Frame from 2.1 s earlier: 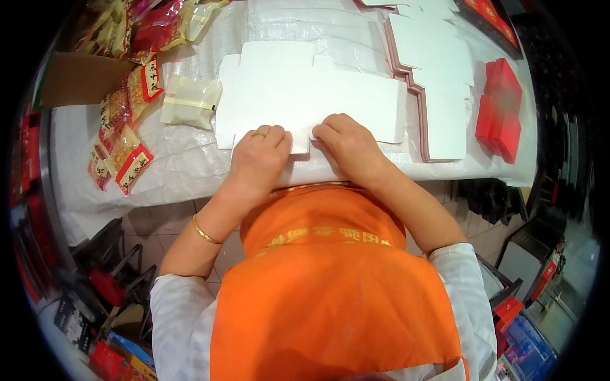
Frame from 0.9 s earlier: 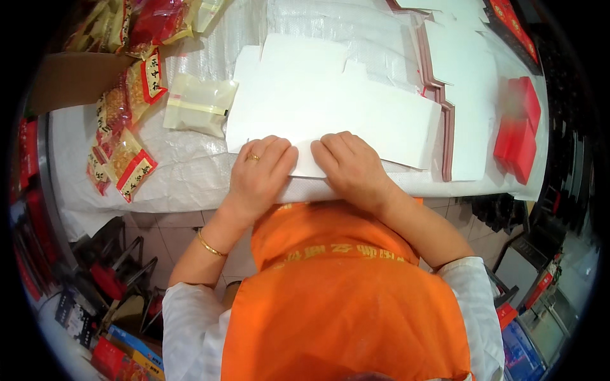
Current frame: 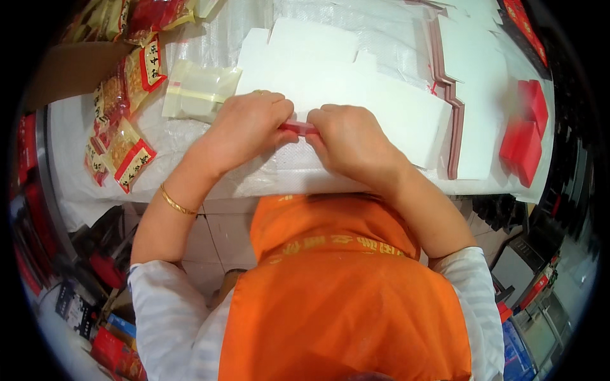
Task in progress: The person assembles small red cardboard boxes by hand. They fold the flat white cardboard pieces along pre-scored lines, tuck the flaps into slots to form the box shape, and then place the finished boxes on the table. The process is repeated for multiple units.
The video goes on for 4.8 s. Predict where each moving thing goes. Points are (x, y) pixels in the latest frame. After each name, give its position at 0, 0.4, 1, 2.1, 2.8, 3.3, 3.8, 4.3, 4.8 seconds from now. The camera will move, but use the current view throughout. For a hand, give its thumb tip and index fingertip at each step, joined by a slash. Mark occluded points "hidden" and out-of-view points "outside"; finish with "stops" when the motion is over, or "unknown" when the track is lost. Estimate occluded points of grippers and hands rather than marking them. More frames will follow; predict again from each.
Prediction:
stack of flat white box blanks: (329, 88) (336, 78) (333, 100) (336, 97) (305, 92) (293, 86) (329, 76) (330, 88) (329, 83)
pale cream snack packet: (200, 91) (200, 91) (200, 91) (200, 91) (150, 111) (156, 116) stops
left hand: (287, 134)/(278, 122) (294, 126)/(283, 109) (282, 156)/(300, 141) (289, 161)/(285, 152) (175, 108)/(182, 84) (241, 147)/(253, 132) (319, 154)/(326, 143) (299, 160)/(316, 145) (308, 148)/(313, 136)
right hand: (314, 135)/(320, 134) (311, 132)/(320, 121) (332, 159)/(329, 147) (314, 163)/(316, 157) (298, 170)/(297, 166) (339, 150)/(338, 148) (341, 169)/(335, 145) (354, 166)/(349, 152) (350, 152)/(355, 149)

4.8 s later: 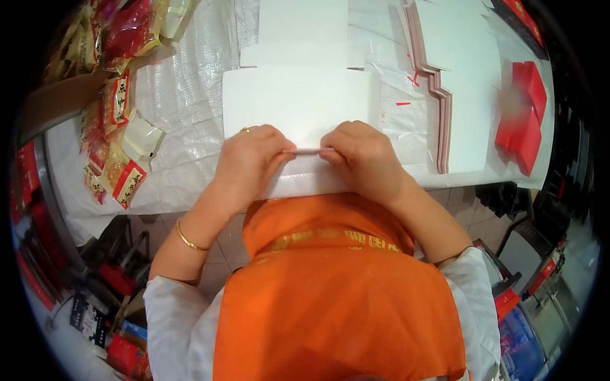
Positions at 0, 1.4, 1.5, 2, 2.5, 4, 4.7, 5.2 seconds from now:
left hand: (286, 156)/(289, 143) (305, 173)/(304, 172) (309, 173)/(304, 171) (299, 174)/(295, 160) (261, 167)/(271, 160) (268, 158)/(264, 146) (307, 168)/(317, 152) (312, 173)/(318, 157)
right hand: (329, 156)/(333, 152) (314, 172)/(322, 167) (313, 168)/(324, 164) (311, 174)/(318, 166) (320, 177)/(326, 172) (367, 152)/(353, 139) (373, 155)/(359, 147) (367, 161)/(364, 159)

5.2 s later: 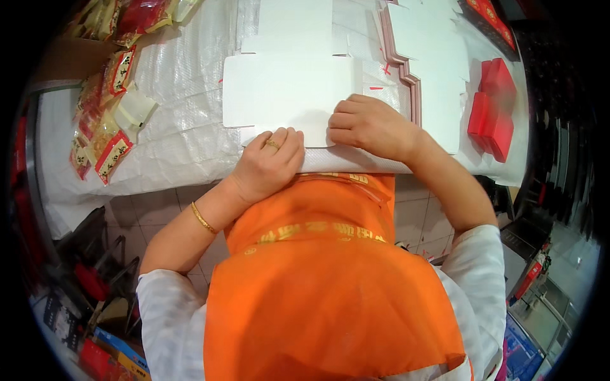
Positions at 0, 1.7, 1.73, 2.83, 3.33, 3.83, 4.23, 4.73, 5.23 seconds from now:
stack of flat white box blanks: (291, 78) (279, 78) (275, 77) (287, 81) (283, 80) (283, 70) (286, 86) (287, 89) (287, 81)
left hand: (292, 151)/(298, 135) (230, 116)/(245, 102) (229, 120)/(243, 106) (272, 132)/(288, 117) (273, 129)/(282, 116) (286, 112)/(278, 97) (268, 142)/(291, 123) (273, 155)/(289, 144) (283, 140)/(282, 134)
right hand: (345, 139)/(342, 137) (347, 137)/(345, 133) (348, 136)/(344, 131) (330, 141)/(324, 121) (324, 131)/(318, 121) (320, 114)/(323, 104) (315, 155)/(313, 145) (316, 158)/(314, 151) (314, 141)/(319, 142)

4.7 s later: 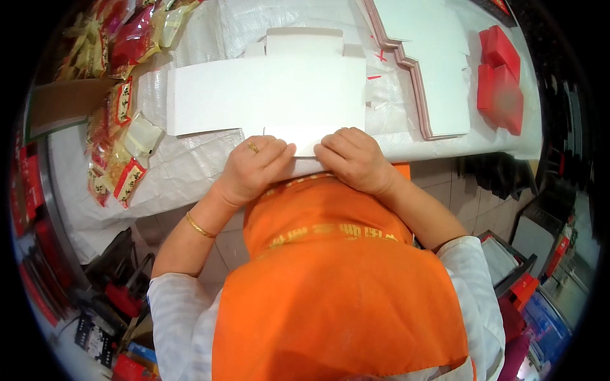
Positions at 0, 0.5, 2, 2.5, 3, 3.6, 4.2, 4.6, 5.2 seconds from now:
stack of flat white box blanks: (284, 93) (283, 85) (275, 85) (273, 82) (266, 77) (288, 99) (293, 69) (289, 67) (295, 90)
left hand: (281, 160)/(295, 147) (289, 144)/(287, 139) (302, 141)/(285, 139) (292, 140)/(286, 127) (190, 127)/(176, 115) (243, 204)/(245, 188) (269, 108)/(262, 96) (267, 116)/(257, 102) (274, 145)/(283, 127)
right hand: (325, 157)/(321, 151) (320, 141)/(325, 141) (314, 140)/(332, 126) (325, 138)/(325, 129) (335, 117)/(328, 109) (316, 124)/(300, 107) (315, 114)/(315, 95) (323, 110)/(316, 94) (339, 134)/(324, 120)

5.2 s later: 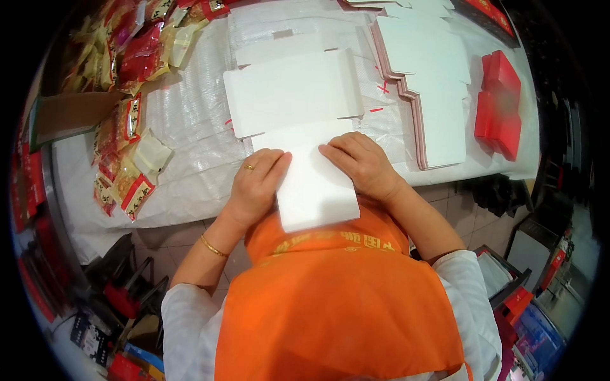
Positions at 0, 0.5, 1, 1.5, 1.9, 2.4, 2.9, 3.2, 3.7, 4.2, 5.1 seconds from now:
stack of flat white box blanks: (300, 119) (295, 95) (300, 98) (301, 128) (298, 116) (298, 89) (301, 82) (300, 81) (298, 79) (288, 71) (288, 71)
single red and white cardboard box blank: hidden hidden hidden hidden hidden hidden hidden hidden (299, 75) (304, 95) (331, 37)
left hand: (278, 171)/(288, 155) (287, 146)/(267, 135) (282, 148)/(269, 138) (296, 206)/(300, 197) (304, 202)/(304, 202) (291, 191)/(290, 173) (321, 178)/(315, 134) (321, 181)/(315, 138) (320, 183)/(315, 142) (299, 199)/(294, 158) (260, 178)/(261, 146)
right hand: (340, 162)/(327, 149) (325, 136)/(338, 117) (330, 138)/(333, 123) (348, 193)/(344, 186) (339, 186)/(339, 181) (329, 183)/(319, 171) (315, 19)/outside (310, 25)/(303, 6) (303, 11)/(303, 7) (323, 41)/(326, 35) outside

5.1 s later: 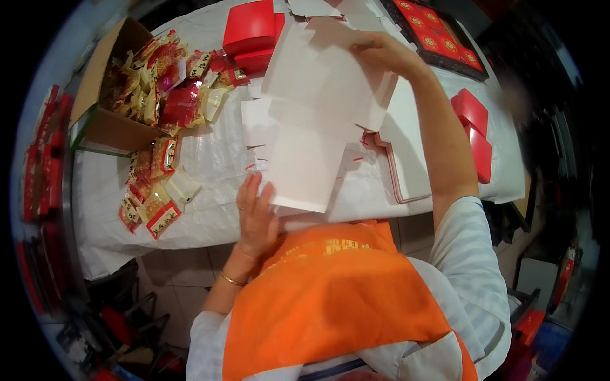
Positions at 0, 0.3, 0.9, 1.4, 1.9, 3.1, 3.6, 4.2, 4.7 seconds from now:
single red and white cardboard box blank: (319, 105) (345, 142) (339, 179) (337, 194) (327, 199) (325, 201) stops
left hand: (269, 212)/(271, 185) (300, 192)/(314, 182) (323, 207)/(317, 200) (327, 200)/(325, 176) (315, 197)/(315, 186) (312, 198)/(319, 191) (303, 193)/(317, 192) (299, 192)/(315, 195) (297, 191)/(315, 191)
right hand: (352, 54)/(344, 50) (367, 81)/(361, 78) (339, 127)/(337, 133) (326, 159)/(320, 156) (341, 174)/(325, 167) (340, 183)/(330, 179) (335, 182)/(328, 179) (338, 184)/(325, 182) (338, 183)/(321, 182)

